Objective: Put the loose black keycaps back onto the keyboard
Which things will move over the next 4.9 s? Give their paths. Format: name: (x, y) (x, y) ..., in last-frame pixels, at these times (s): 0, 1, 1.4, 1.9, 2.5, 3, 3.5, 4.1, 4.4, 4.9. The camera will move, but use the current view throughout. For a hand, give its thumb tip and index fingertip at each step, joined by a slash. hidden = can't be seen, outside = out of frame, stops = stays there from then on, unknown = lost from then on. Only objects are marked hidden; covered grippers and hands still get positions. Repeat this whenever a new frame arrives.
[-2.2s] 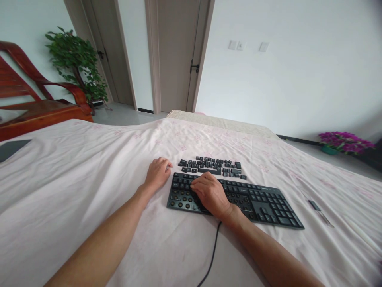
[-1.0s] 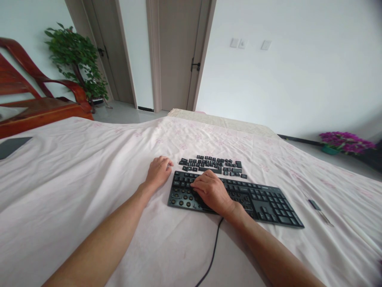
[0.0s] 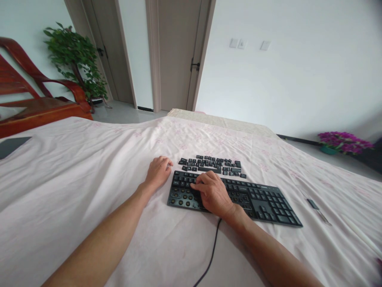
black keycap: (198, 156) (198, 156) (197, 156) (197, 155) (197, 155) (204, 160) (208, 164) (200, 186) stops
right hand: (200, 188)/(189, 188) (204, 154)/(202, 155) (200, 154)/(198, 156) (198, 155)/(197, 156) (197, 154)/(197, 153) (206, 161)/(204, 161) (210, 165)/(211, 166) (201, 187)/(201, 187) (199, 188)/(198, 189) (199, 187)/(196, 190)

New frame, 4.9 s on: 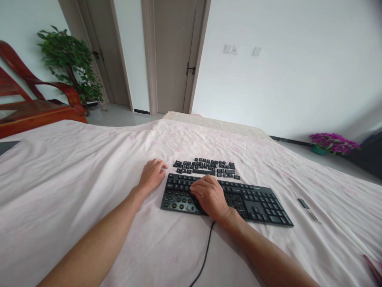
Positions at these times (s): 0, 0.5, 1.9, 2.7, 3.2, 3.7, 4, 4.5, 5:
right hand: (192, 189)/(189, 192) (194, 189)/(189, 194) (200, 190)/(190, 193) (221, 161)/(217, 160) (200, 156)/(198, 158) (197, 158)/(196, 158) (195, 158)/(193, 157) (200, 157)/(197, 151) (203, 165)/(201, 159)

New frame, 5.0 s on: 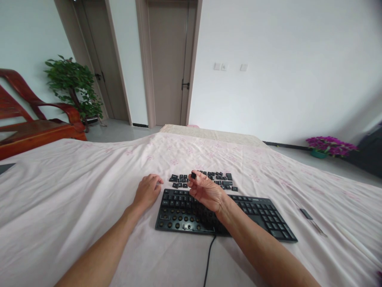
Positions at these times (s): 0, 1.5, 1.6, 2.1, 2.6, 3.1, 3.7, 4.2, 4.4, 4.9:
black keycap: (193, 175) (192, 205) (192, 205) (191, 204) (191, 205) hidden hidden hidden hidden hidden
right hand: (195, 180)/(193, 173) (193, 206)/(192, 207) (193, 206)/(193, 208) (192, 207)/(190, 209) (194, 206)/(191, 214) (213, 187)/(202, 187) (201, 170)/(198, 171) (197, 170)/(196, 170) stops

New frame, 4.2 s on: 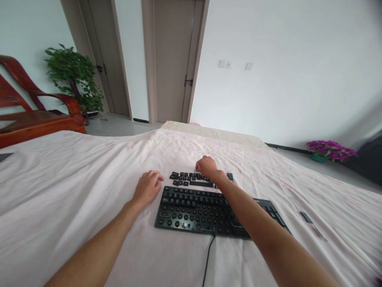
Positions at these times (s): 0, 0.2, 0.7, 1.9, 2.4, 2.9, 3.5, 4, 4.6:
black keycap: (198, 169) hidden hidden (209, 183) (199, 202) (197, 204) stops
right hand: (198, 169)/(197, 168) (198, 169)/(195, 169) (197, 167)/(195, 168) (206, 184)/(206, 182) (201, 204)/(198, 203) (201, 207)/(196, 206) stops

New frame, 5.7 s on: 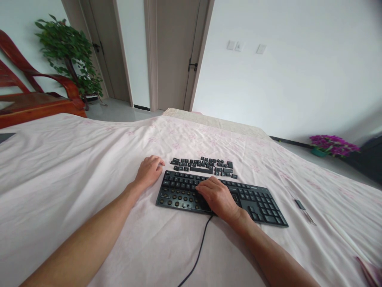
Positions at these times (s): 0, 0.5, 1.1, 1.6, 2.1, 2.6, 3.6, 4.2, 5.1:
right hand: (200, 190)/(195, 191) (201, 190)/(196, 190) (201, 190)/(197, 192) (201, 188)/(199, 189) (199, 189)/(197, 189) (200, 188)/(196, 190) (208, 191)/(194, 192) (222, 161)/(216, 159) (204, 156)/(202, 156)

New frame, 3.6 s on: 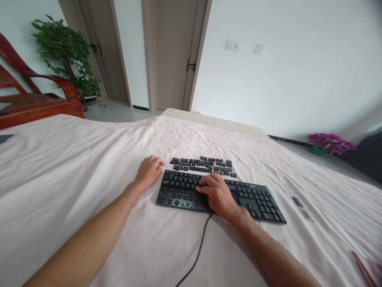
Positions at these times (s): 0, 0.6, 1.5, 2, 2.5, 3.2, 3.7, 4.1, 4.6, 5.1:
black keycap: (202, 158) (202, 158) (202, 155) (198, 152) (201, 152) (208, 186) (203, 186) stops
right hand: (208, 190)/(194, 191) (221, 160)/(215, 158) (203, 156)/(201, 156) (199, 154)/(196, 152) (202, 154)/(200, 151) (210, 187)/(206, 185) (206, 190)/(202, 189) (204, 190)/(200, 191) (207, 189)/(199, 192) (207, 187)/(200, 190)

